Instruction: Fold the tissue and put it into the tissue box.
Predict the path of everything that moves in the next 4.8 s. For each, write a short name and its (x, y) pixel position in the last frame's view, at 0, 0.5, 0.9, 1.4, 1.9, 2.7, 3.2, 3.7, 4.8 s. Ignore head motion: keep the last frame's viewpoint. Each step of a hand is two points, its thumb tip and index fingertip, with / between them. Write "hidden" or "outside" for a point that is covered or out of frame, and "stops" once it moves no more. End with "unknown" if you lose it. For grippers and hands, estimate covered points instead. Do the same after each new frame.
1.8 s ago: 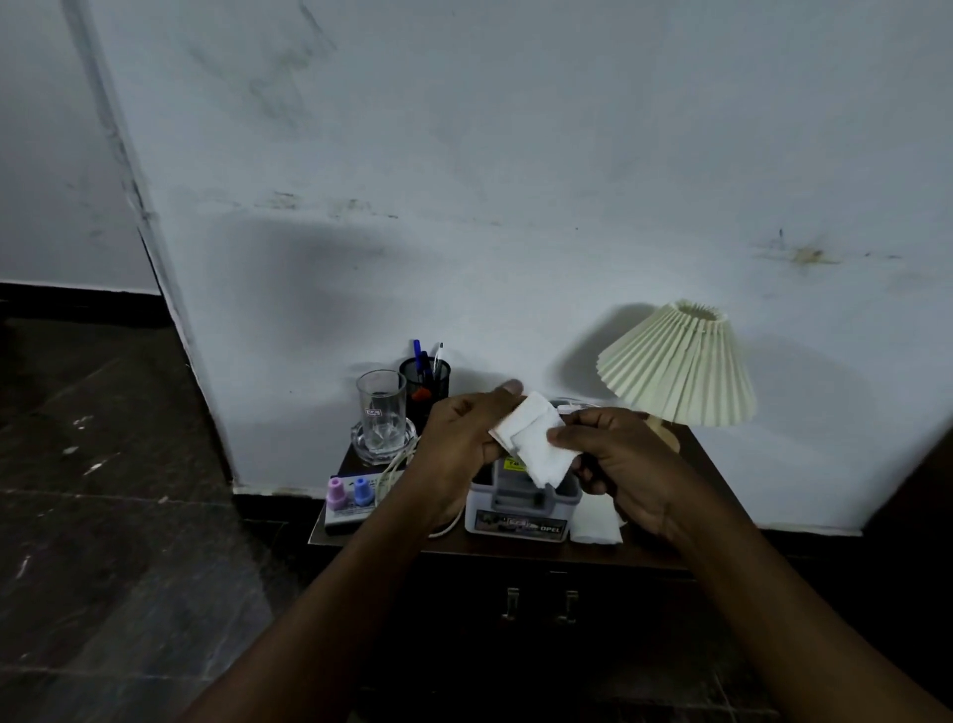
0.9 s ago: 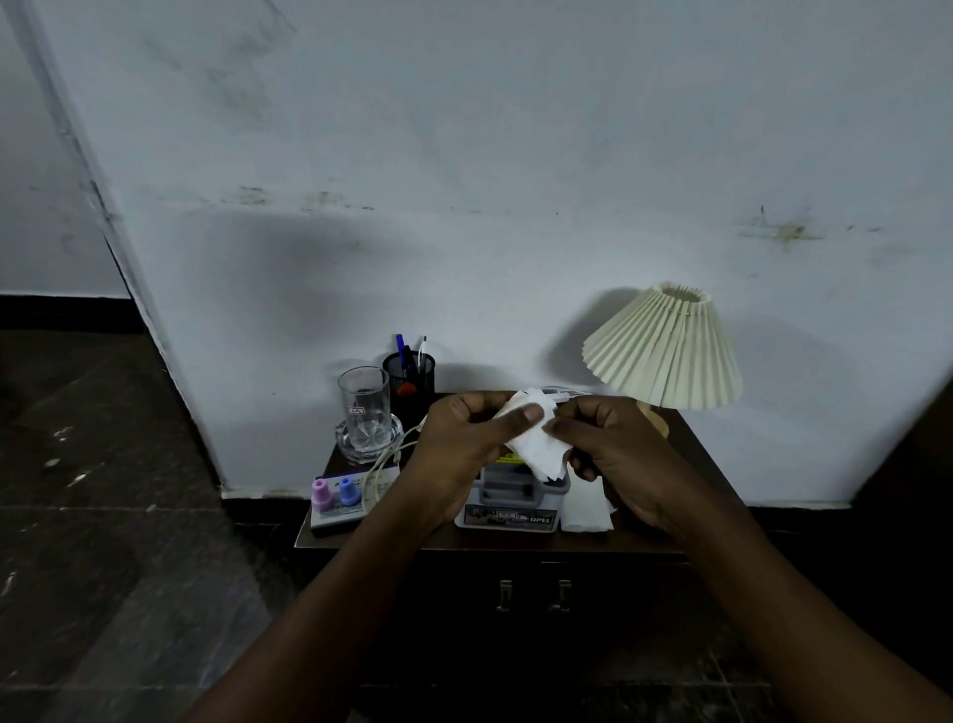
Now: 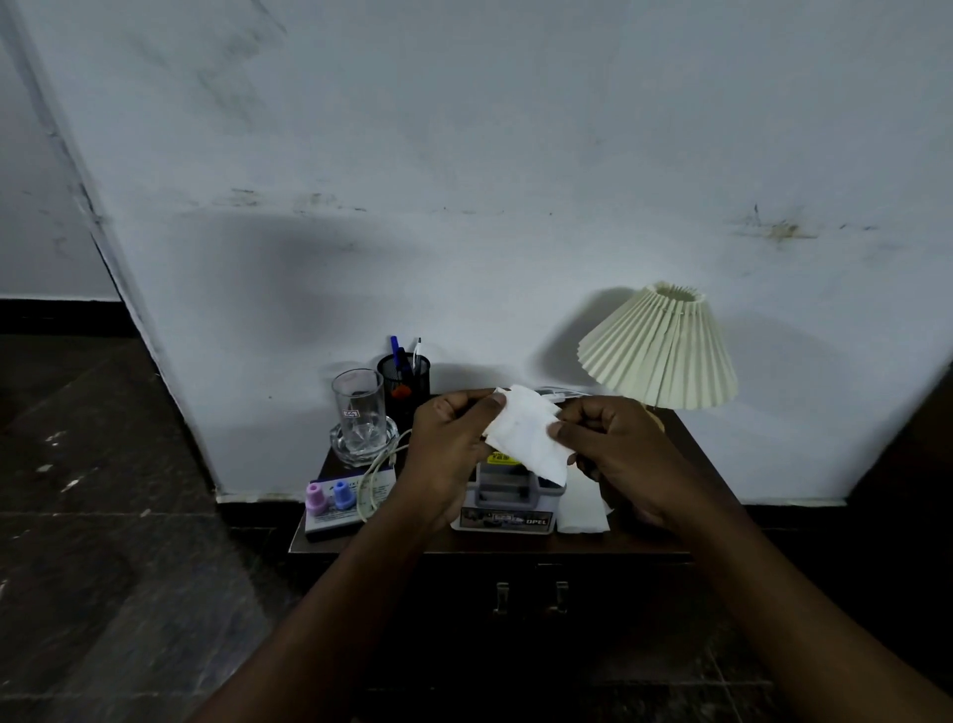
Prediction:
grey plastic tissue box: (508, 499) (508, 499) (508, 499) (508, 499) (508, 499) (508, 499) (508, 499) (508, 499) (416, 376)
small folded white tissues: (527, 432) (533, 422) (534, 440) (505, 435) (493, 462) (504, 457) (506, 461) (505, 458) (552, 433)
left hand: (498, 401)/(510, 396) (493, 396)/(501, 396) (506, 439)/(504, 396) (474, 435)/(484, 400) (510, 472)/(488, 437) (503, 457)/(492, 439) (494, 457)/(493, 445) (495, 455)/(487, 430) (386, 403)/(344, 273)
right hand: (553, 427)/(560, 441) (545, 432)/(536, 425) (554, 436)/(545, 416) (544, 410)/(528, 411) (510, 452)/(494, 447) (517, 438)/(500, 436) (535, 450)/(514, 446) (526, 448)/(518, 440) (534, 422)/(525, 421)

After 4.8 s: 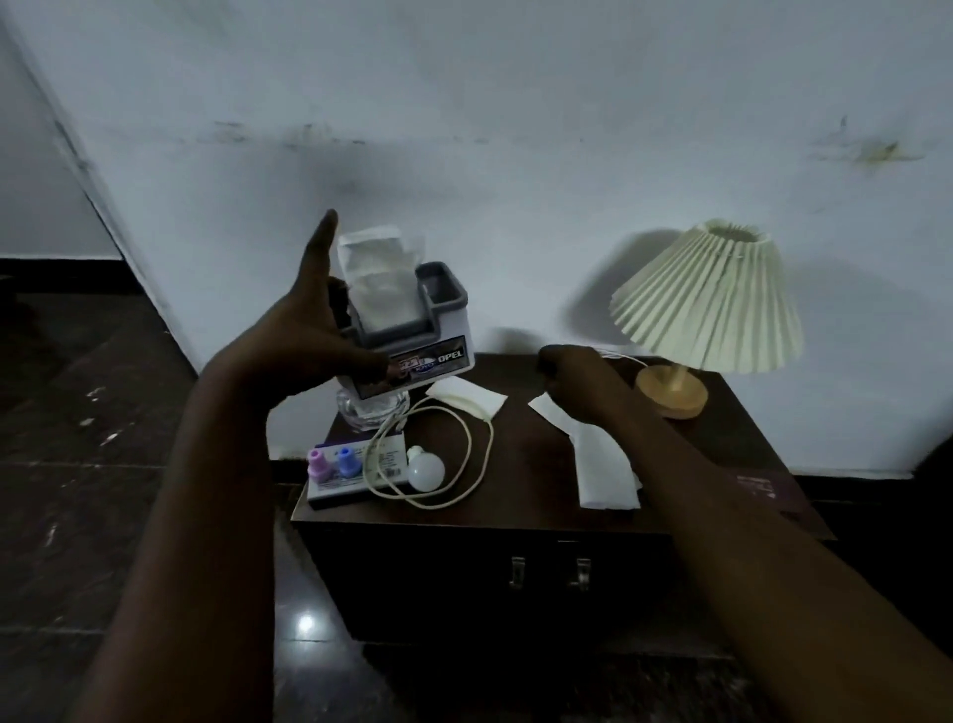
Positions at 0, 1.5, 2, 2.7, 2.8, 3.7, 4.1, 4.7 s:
grey plastic tissue box: (405, 334) (448, 367) (534, 436) (580, 428) (591, 461) stops
large white tissue: (605, 470) (605, 470) (657, 431) (556, 477) (539, 491) (559, 499) (559, 499) (550, 487)
narrow folded white tissue: (468, 397) (574, 439) (632, 374) (585, 500) (530, 486) (544, 436) (538, 439) (487, 405)
left hand: (383, 365)/(330, 213) (468, 404)/(424, 248) (531, 462)/(499, 313) (546, 426)/(512, 335) (505, 415)/(497, 353) (536, 432)/(542, 427) (529, 433)/(524, 422) (482, 402)/(471, 384)
right hand: (557, 386)/(546, 384) (600, 437)/(614, 445) (642, 399)/(656, 380) (574, 475)/(556, 443) (569, 485)/(545, 468) (579, 429)/(571, 426) (585, 423)/(581, 421) (568, 459)/(568, 449)

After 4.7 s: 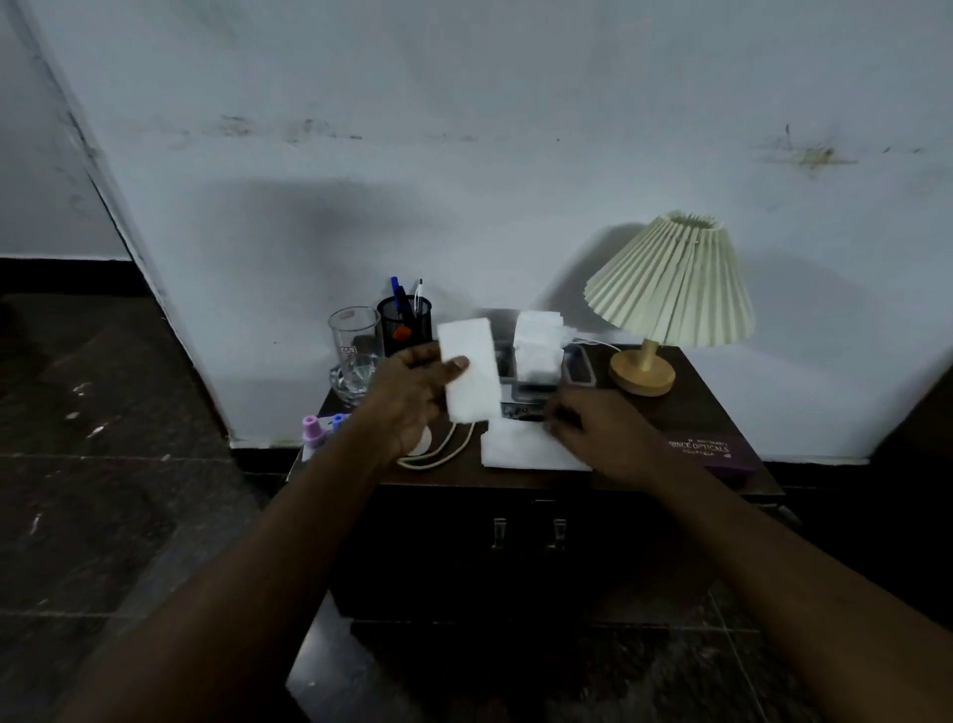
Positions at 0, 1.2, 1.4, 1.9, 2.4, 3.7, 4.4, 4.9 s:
large white tissue: (529, 447) (528, 418) (509, 413) (453, 369) (493, 390) (502, 377) (494, 432) (477, 440)
narrow folded white tissue: (471, 370) (516, 394) (502, 394) (447, 359) (505, 380) (525, 381) (547, 396) (549, 410)
left hand: (466, 369)/(457, 355) (515, 399)/(516, 397) (501, 392)/(506, 387) (449, 362)/(449, 347) (494, 381)/(498, 370) (505, 368)/(502, 364) (477, 381)/(480, 370) (537, 377)/(532, 370)
right hand: (545, 421)/(545, 414) (541, 402)/(525, 389) (535, 402)/(521, 395) (513, 477)/(517, 473) (521, 376)/(516, 382) (536, 372)/(546, 378) (555, 390)/(557, 388) (544, 394)/(541, 383)

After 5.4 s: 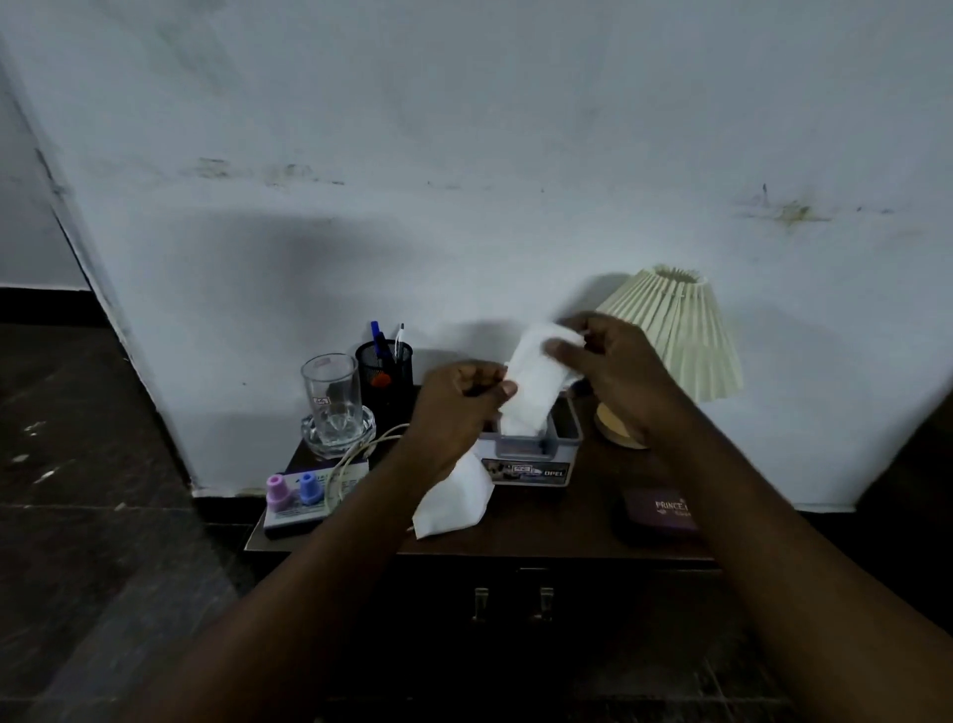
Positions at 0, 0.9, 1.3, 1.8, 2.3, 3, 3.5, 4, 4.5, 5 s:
large white tissue: (454, 496) (454, 496) (454, 496) (454, 496) (450, 489) (458, 438) (500, 411) (524, 410) (534, 437) (531, 437)
narrow folded white tissue: (536, 377) (531, 416) (528, 423) (527, 429) (527, 428) hidden hidden hidden hidden hidden
left hand: (508, 389)/(507, 379) (518, 436)/(511, 409) (521, 426)/(508, 421) (530, 430)/(515, 433) (443, 464)/(453, 403) (439, 436)/(425, 355) (471, 400)/(477, 389) (486, 410)/(497, 393) (521, 409)/(505, 383) (507, 425)/(506, 378)
right hand: (547, 346)/(551, 334) (539, 428)/(544, 414) (541, 425)/(550, 417) (540, 424)/(531, 415) (554, 343)/(555, 340) (497, 432)/(494, 434) (530, 424)/(534, 387) (590, 404)/(579, 391) (535, 410)/(532, 417) (555, 425)/(553, 416)

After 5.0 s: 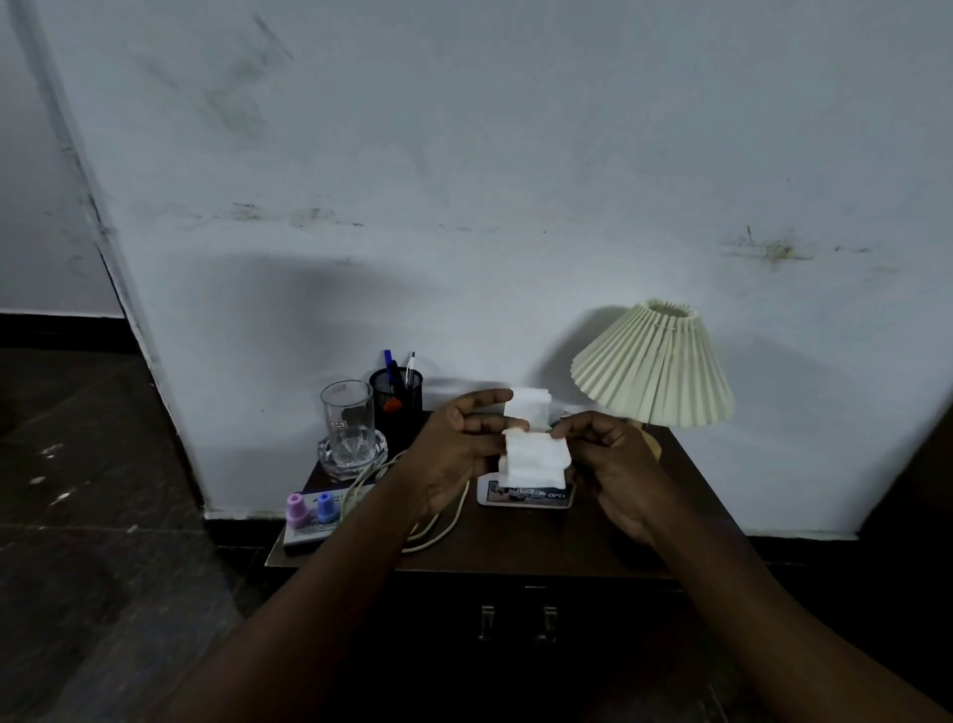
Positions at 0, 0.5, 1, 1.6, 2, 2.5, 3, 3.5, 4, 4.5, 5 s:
grey plastic tissue box: (526, 484) (526, 484) (526, 484) (526, 484) (526, 484) (526, 484) (526, 484) (526, 484) (530, 459) (515, 430) (499, 413)
large white tissue: (535, 459) (547, 429) (538, 438) (526, 455) (527, 455) (522, 454) (516, 455) (525, 452) (503, 397) stops
left hand: (512, 448)/(512, 404) (522, 430)/(511, 391) (521, 442)/(518, 417) (507, 426)/(513, 427) (517, 429)/(515, 428) (520, 423)/(517, 426) (525, 429)/(525, 435) (530, 452)/(522, 427) (527, 498)/(503, 395) (518, 466)/(493, 416) (491, 433)/(478, 404)
right hand: (557, 448)/(555, 439) (557, 433)/(556, 416) (557, 428)/(538, 428) (540, 448)/(526, 446) (538, 456)/(531, 450) (542, 459)/(534, 454) (539, 458)/(530, 462) (546, 464)/(553, 469) (557, 463)/(574, 439) (547, 476)/(538, 443) (548, 436)/(539, 424)

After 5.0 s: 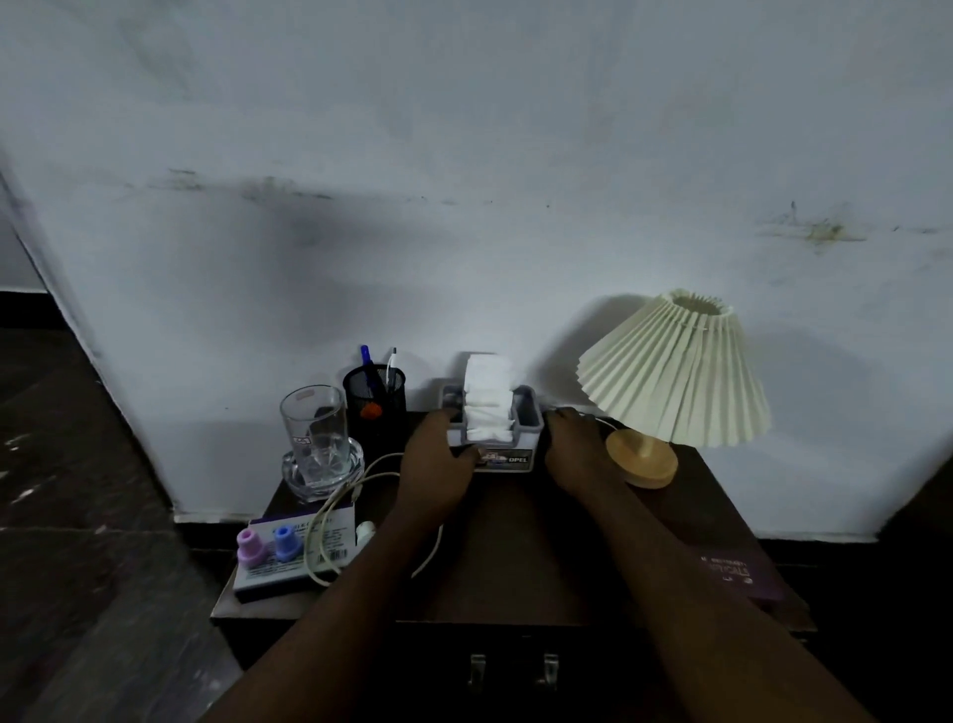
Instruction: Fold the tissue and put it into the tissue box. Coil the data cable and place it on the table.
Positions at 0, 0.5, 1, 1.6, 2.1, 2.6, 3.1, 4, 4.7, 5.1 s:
grey plastic tissue box: (491, 434) (494, 434) (495, 426) (510, 421) (510, 418) (507, 420) (507, 436) stops
white data cable: (362, 516) (362, 516) (362, 516) (362, 516) (362, 516) (362, 516) (383, 520) (430, 434) (557, 505) (536, 480)
left hand: (484, 447)/(469, 411) (479, 447)/(469, 424) (482, 434)/(470, 408) (499, 435)/(472, 394) (482, 439)/(478, 405) (484, 446)/(472, 410) (326, 497)/(337, 501) (356, 488)/(376, 465) (496, 465)/(530, 492) (445, 445)/(462, 482)
right hand: (550, 447)/(539, 430) (543, 435)/(551, 413) (541, 424)/(545, 410) (543, 462)/(546, 424) (539, 462)/(546, 422) (536, 468)/(547, 432) (444, 561)/(428, 543) (491, 468)/(469, 451) (650, 405)/(638, 416) (632, 407)/(622, 420)

